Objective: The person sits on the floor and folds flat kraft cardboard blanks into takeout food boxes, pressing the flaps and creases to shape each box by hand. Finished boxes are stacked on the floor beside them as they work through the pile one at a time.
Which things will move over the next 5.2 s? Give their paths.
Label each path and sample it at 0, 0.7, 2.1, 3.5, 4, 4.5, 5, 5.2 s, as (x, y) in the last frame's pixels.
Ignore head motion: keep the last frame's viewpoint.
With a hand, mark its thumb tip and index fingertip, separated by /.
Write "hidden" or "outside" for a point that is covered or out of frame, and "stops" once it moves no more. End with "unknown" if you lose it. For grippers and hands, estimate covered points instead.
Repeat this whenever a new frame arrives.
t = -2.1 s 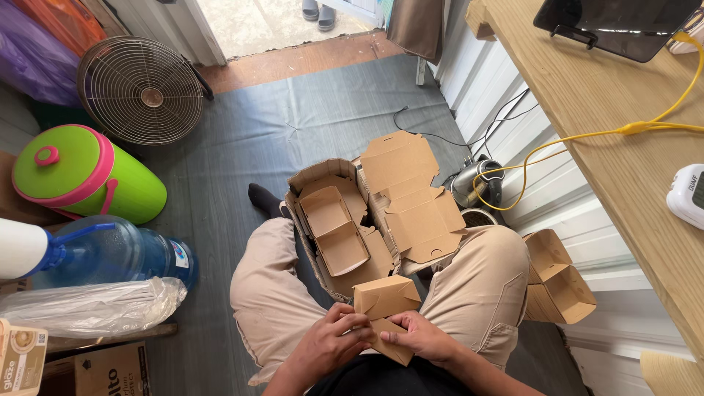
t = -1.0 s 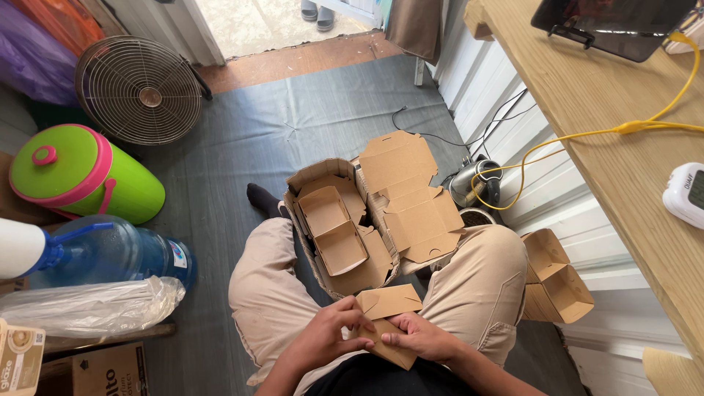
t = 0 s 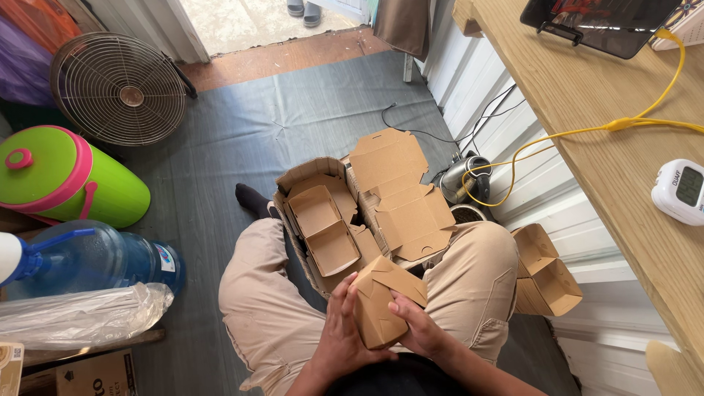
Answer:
folded kraft takeout box: (385, 299) (381, 307) (382, 324) (385, 331) (383, 330) (360, 281) (367, 273) (369, 279)
left hand: (394, 355)/(352, 288) (362, 349)/(342, 269) (345, 336)/(350, 310) (353, 339)/(342, 319) (351, 331)/(351, 310) (369, 331)/(364, 318) (354, 304)/(346, 304) (345, 302)/(339, 308)
right hand: (393, 302)/(369, 287) (410, 274)/(367, 276) (351, 334)/(356, 334) (356, 329)/(364, 334) (361, 331)/(365, 331) (383, 283)/(371, 272) (372, 300)/(367, 286) (371, 303)/(363, 294)

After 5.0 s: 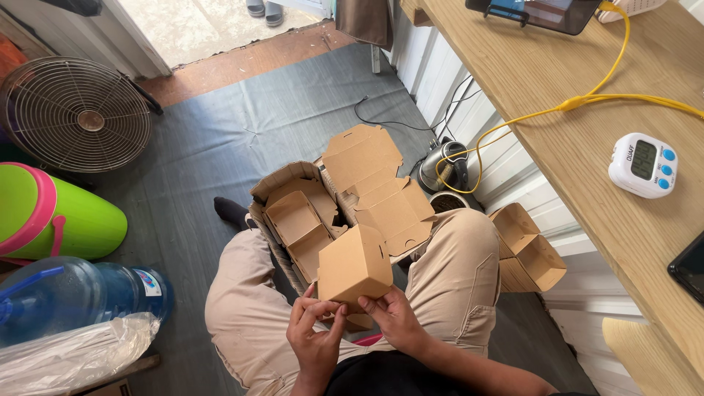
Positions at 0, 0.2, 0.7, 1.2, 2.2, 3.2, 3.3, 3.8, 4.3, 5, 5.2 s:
folded kraft takeout box: (355, 273) (357, 278) (359, 274) (364, 272) (355, 294) (360, 272) (355, 269) (319, 304) (301, 233) (286, 234) (279, 238)
left hand: (344, 306)/(337, 307) (336, 305)/(330, 311) (340, 301)/(335, 308) (347, 302)/(341, 304) (352, 320)/(324, 270) (351, 304)/(337, 279) (345, 304)/(332, 284) (272, 290)/(273, 277) (342, 274)/(316, 246) (318, 279)/(312, 266) (312, 284)/(308, 276)
right hand: (363, 299)/(357, 285) (362, 301)/(354, 293) (366, 298)/(359, 288) (371, 295)/(363, 286) (369, 309)/(354, 300) (365, 276)/(356, 274) (355, 272)/(343, 265) (342, 244)/(328, 226) (327, 248)/(328, 226) (313, 268)/(323, 246) (307, 264)/(314, 245)

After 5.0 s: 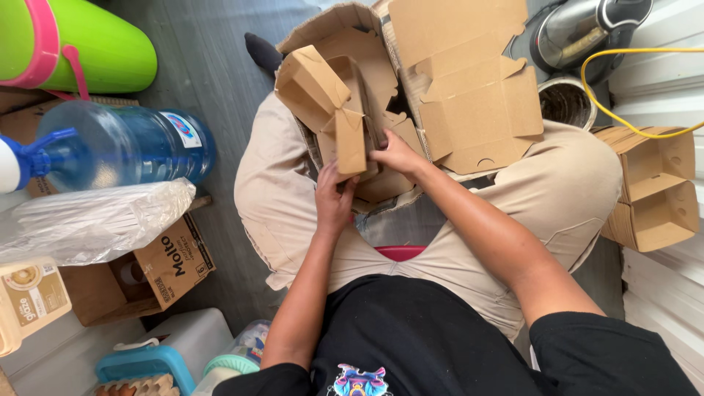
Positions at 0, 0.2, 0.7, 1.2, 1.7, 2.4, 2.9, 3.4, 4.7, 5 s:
folded kraft takeout box: (328, 108) (320, 111) (303, 114) (305, 103) (342, 86) (302, 100) (303, 99) (324, 96) (410, 149) (443, 142)
stack of nested kraft boxes: (356, 105) (352, 104) (351, 83) (352, 83) (358, 71) (338, 103) (342, 115) (355, 117) (400, 154) (422, 141)
left hand: (360, 170)/(355, 154) (352, 173)/(349, 162) (335, 173)/(337, 160) (365, 177)/(348, 148) (396, 179)/(381, 141) (345, 141)/(341, 118) (357, 156)/(322, 120) (390, 187)/(350, 129) (401, 185)/(359, 124) (421, 210)/(365, 126)
right hand: (357, 149)/(375, 118) (350, 147)/(363, 118) (358, 142)/(379, 87) (350, 148)/(381, 90) (375, 139)/(387, 84) (370, 174)/(381, 100) (374, 176)/(388, 98) (371, 186)/(403, 105) (454, 140)/(444, 64) (497, 82)/(450, 47)

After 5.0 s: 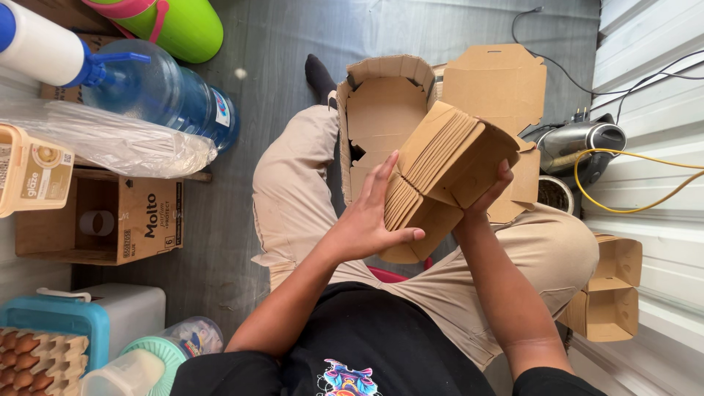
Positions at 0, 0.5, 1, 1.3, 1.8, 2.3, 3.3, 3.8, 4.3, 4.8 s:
folded kraft takeout box: (453, 187) (398, 179) (392, 161) (393, 155) stops
stack of nested kraft boxes: (438, 179) (402, 182) (392, 164) (393, 158) stops
left hand: (420, 237)/(394, 153) (378, 211)/(368, 168) (357, 180)/(352, 148) (375, 206)/(375, 185) (370, 209)/(371, 197) (371, 208)/(372, 199) (372, 209)/(372, 200) (372, 209)/(373, 199) stops
right hand: (507, 157)/(475, 121) (401, 132)/(417, 111) (380, 144)/(407, 111) (373, 161)/(409, 127) (371, 168)/(407, 138) (373, 170)/(408, 140) (374, 171)/(409, 139) (375, 171)/(410, 140) (376, 171)/(410, 139) (384, 173)/(402, 153)

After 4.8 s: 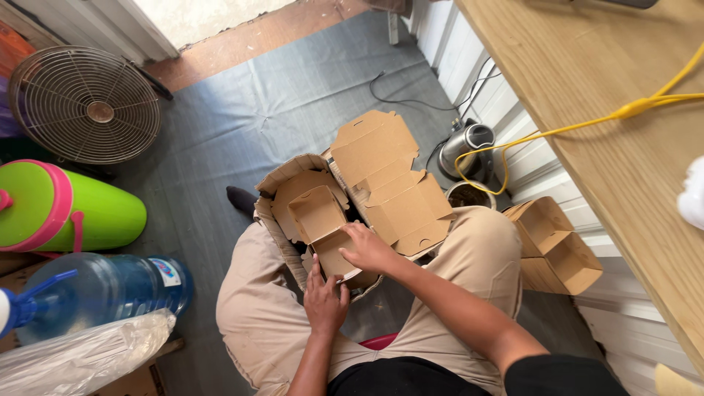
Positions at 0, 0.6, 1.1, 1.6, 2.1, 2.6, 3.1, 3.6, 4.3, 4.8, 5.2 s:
left hand: (346, 280)/(341, 270) (351, 271)/(346, 255) (354, 267)/(346, 248) (349, 270)/(343, 249) (350, 270)/(342, 250) (350, 273)/(343, 253) (347, 271)/(339, 250) (351, 271)/(341, 248) (364, 263)/(352, 242) stops
right hand: (335, 247)/(342, 222) (492, 298)/(515, 281) (493, 275)/(501, 287) (484, 272)/(488, 258) (460, 253)/(459, 245) (472, 274)/(458, 259) outside (449, 353)/(456, 352) outside outside outside

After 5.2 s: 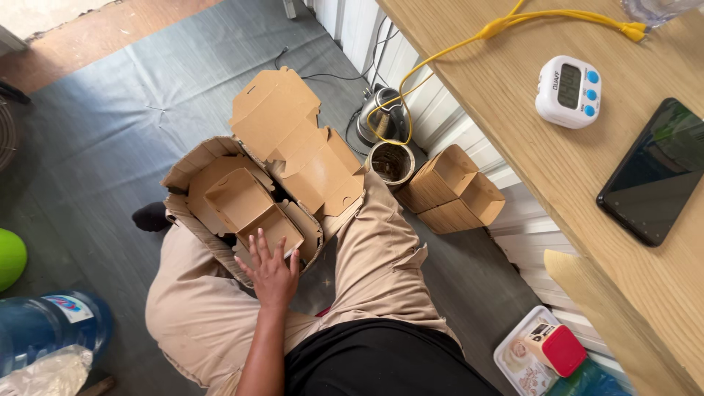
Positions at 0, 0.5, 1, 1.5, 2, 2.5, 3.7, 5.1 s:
flat kraft cardboard blank: (296, 141) (296, 141) (301, 141) (299, 141) (289, 194) (267, 240) (291, 213) (345, 197)
left hand: (299, 243)/(284, 227) (302, 242)/(289, 230) (296, 240)/(285, 227) (296, 238)/(285, 227) (271, 241)/(273, 230) (264, 249)/(278, 237) (297, 258)/(289, 257) (297, 277)/(289, 273)
right hand: (499, 369)/(503, 371) (356, 188)/(369, 164) (342, 151)/(349, 129) (338, 148)/(339, 141) (341, 209)/(344, 196) (326, 246)/(314, 257) (324, 241)/(312, 255) (317, 262)/(308, 255)

